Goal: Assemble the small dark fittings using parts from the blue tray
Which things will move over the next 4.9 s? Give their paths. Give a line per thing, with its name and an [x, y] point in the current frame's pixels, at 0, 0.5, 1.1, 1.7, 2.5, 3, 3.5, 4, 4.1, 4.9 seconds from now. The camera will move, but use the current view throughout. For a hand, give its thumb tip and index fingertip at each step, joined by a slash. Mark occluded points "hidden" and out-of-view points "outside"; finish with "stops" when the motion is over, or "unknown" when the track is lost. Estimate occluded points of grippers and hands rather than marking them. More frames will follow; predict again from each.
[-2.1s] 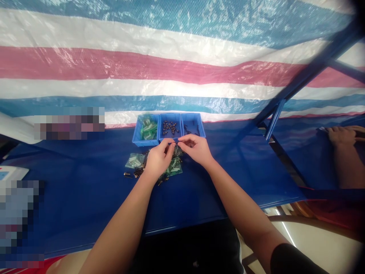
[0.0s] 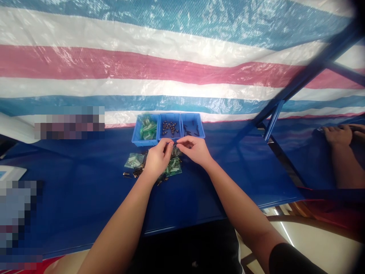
right hand: [178, 146]/[177, 143] [177, 144]/[179, 144] [179, 141]/[179, 140] [178, 143]/[178, 140] [179, 143]/[178, 143] [178, 144]/[177, 142] [179, 143]/[178, 141] [190, 131]/[191, 124] [192, 131]/[192, 124] [185, 153]/[187, 154]

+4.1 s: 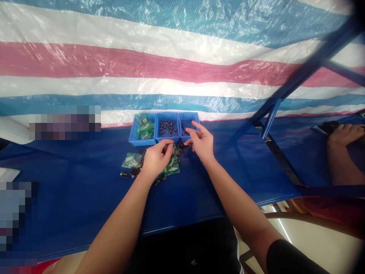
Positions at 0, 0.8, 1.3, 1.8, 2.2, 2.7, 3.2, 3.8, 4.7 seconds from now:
small dark fitting: hidden [181, 151] [177, 145] [175, 143] stops
right hand: [190, 130]/[190, 123] [183, 152]/[185, 153] [180, 147]/[180, 148] [178, 142]/[174, 136] [177, 144]/[173, 143] [176, 145]/[175, 146] [177, 146]/[174, 147] [175, 145]/[174, 141] [176, 145]/[174, 143]

